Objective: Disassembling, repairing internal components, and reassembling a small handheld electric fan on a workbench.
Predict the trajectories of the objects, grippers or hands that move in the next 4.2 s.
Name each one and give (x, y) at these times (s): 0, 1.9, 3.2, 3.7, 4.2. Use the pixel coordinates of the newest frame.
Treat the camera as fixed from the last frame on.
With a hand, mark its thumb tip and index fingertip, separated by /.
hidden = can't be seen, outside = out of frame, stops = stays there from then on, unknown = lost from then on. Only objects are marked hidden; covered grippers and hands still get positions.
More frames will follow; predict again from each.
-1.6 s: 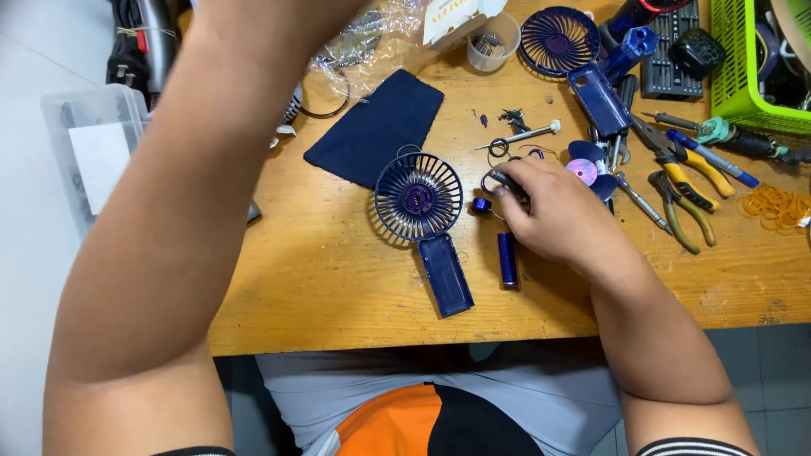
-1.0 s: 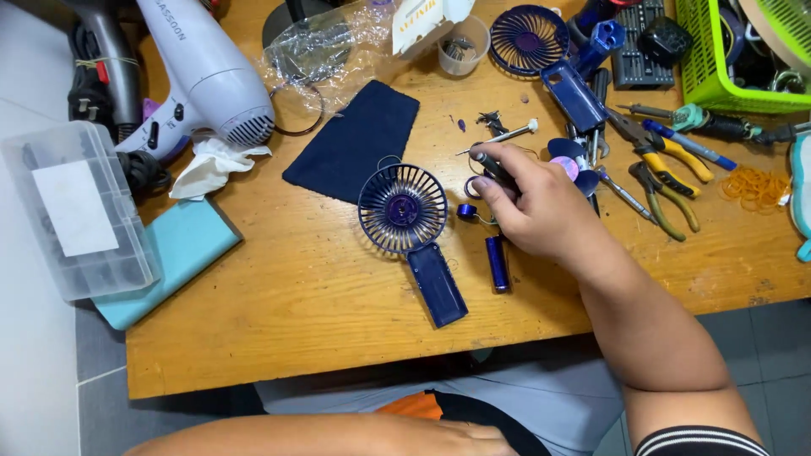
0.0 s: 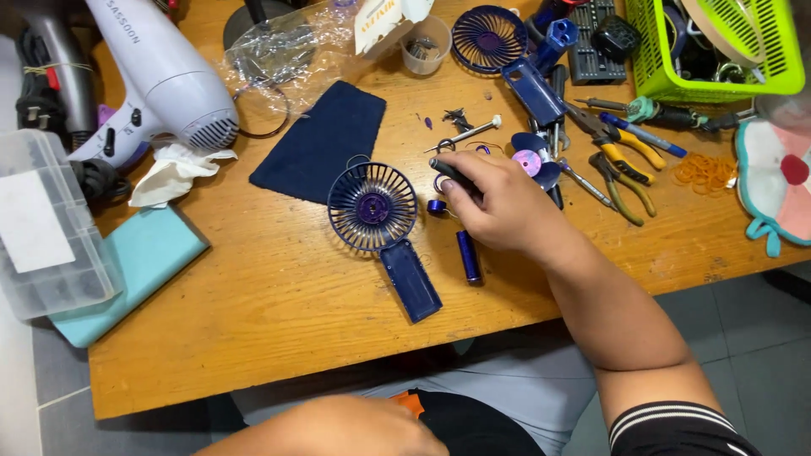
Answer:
right hand: (445, 186)/(435, 157) (446, 196)/(460, 191) unknown

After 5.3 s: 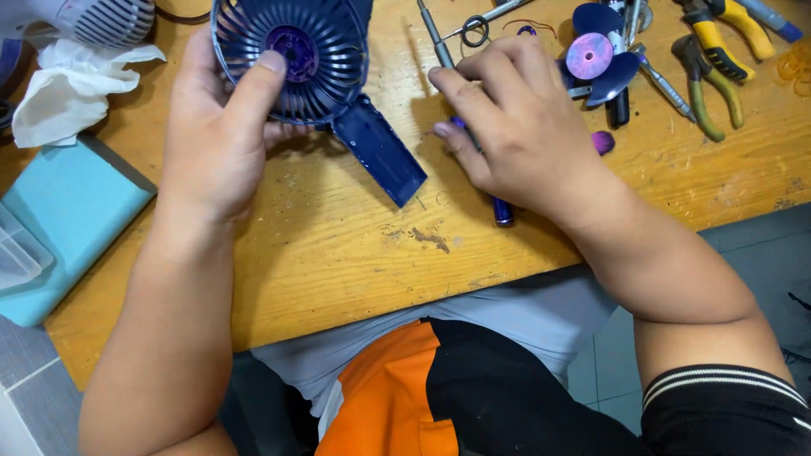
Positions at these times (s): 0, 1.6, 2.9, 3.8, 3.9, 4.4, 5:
slim metal screwdriver: (441, 48) (403, 92) stops
small round blue motor: (457, 120) (457, 120) (456, 127) (426, 134) (422, 135) (382, 92) (404, 120)
blue cylindrical battery: (502, 205) (502, 205) (487, 168) (488, 167) (487, 176) (484, 182) (488, 174)
small green circuit board with wires: (508, 123) (508, 123) (470, 123) (459, 138) (456, 151) (437, 156) (448, 128)
navy fan propeller with purple hub: (589, 56) hidden outside stops
left hand: (274, 57)/(251, 15) (375, 144)/(351, 65) (425, 173)/(425, 115) (413, 139)/(443, 107) (407, 141)/(430, 103) (382, 123)/(410, 70) (413, 143)/(414, 91)

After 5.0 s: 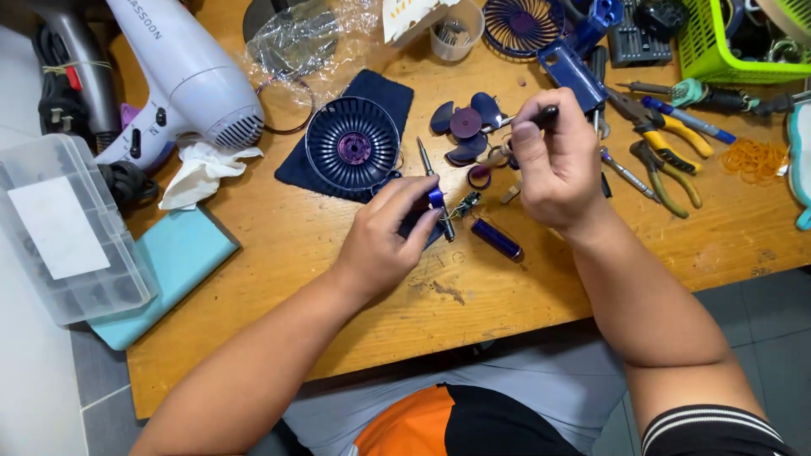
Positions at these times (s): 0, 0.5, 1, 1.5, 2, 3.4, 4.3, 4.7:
navy fan housing with grille and handle: (362, 162) (366, 158) (374, 130) (348, 137) stops
pink-tipped brush with black handle: (537, 123) (427, 169) (402, 158) (475, 131) (502, 173) (504, 172) (512, 181) (519, 172)
small round blue motor: (435, 198) (463, 232) (463, 243) (461, 233) (440, 195) (447, 200) stops
left hand: (441, 213)/(443, 178) (465, 248)/(469, 219) (468, 253)/(473, 225) (465, 248)/(471, 216) (443, 216)/(438, 186) (449, 220)/(445, 178) (443, 214)/(445, 187) (446, 219)/(448, 186)
right hand: (522, 118)/(517, 116) (427, 192)/(427, 176) (416, 166)/(428, 170) (463, 113)/(467, 141) (510, 179)/(496, 171) (502, 161)/(505, 173) (505, 171)/(505, 186) (515, 167)/(510, 179)

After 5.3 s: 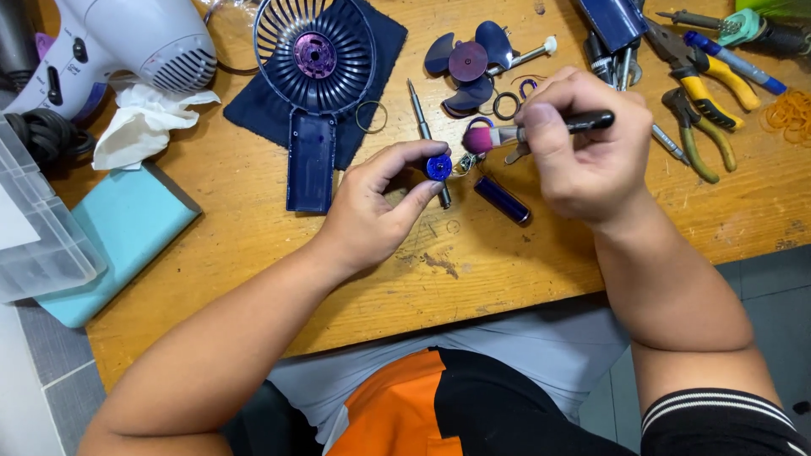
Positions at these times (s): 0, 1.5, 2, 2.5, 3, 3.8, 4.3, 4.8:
pink-tipped brush with black handle: (535, 130) hidden hidden outside (489, 140) (519, 117) (484, 147) (516, 125)
small green circuit board with wires: (465, 163) (470, 153) (470, 153) (470, 153) (472, 149) (476, 143) hidden hidden

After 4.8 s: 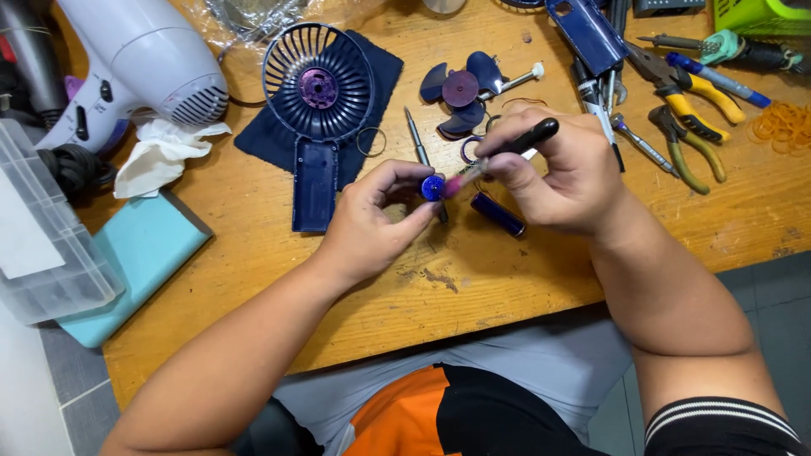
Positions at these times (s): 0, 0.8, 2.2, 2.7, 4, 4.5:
pink-tipped brush with black handle: (502, 155) (492, 175) (484, 149) (486, 155) (479, 165) (485, 155)
small green circuit board with wires: hidden (466, 176) (467, 176) hidden (457, 178) (450, 192)
right hand: (483, 160)/(471, 156) (474, 172)/(473, 174) (470, 154)/(468, 145) (475, 159)/(471, 152) stops

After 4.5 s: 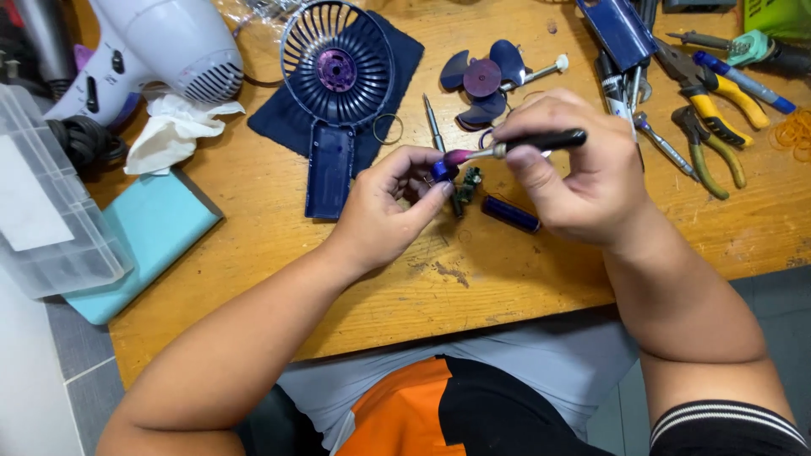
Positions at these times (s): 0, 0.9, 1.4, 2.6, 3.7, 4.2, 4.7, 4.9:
pink-tipped brush with black handle: (513, 147) (515, 132) (512, 152) (508, 150) hidden hidden hidden (516, 102)
left hand: (446, 188)/(445, 165) (441, 187)/(439, 156) (429, 181)/(438, 138) (444, 191)/(438, 157) (452, 196)/(459, 162) (446, 193)/(449, 157) (447, 193)/(450, 158) (453, 191)/(456, 162)
right hand: (505, 157)/(493, 146) (510, 133)/(497, 126) (503, 147)/(488, 141) (493, 144)/(491, 140) unknown

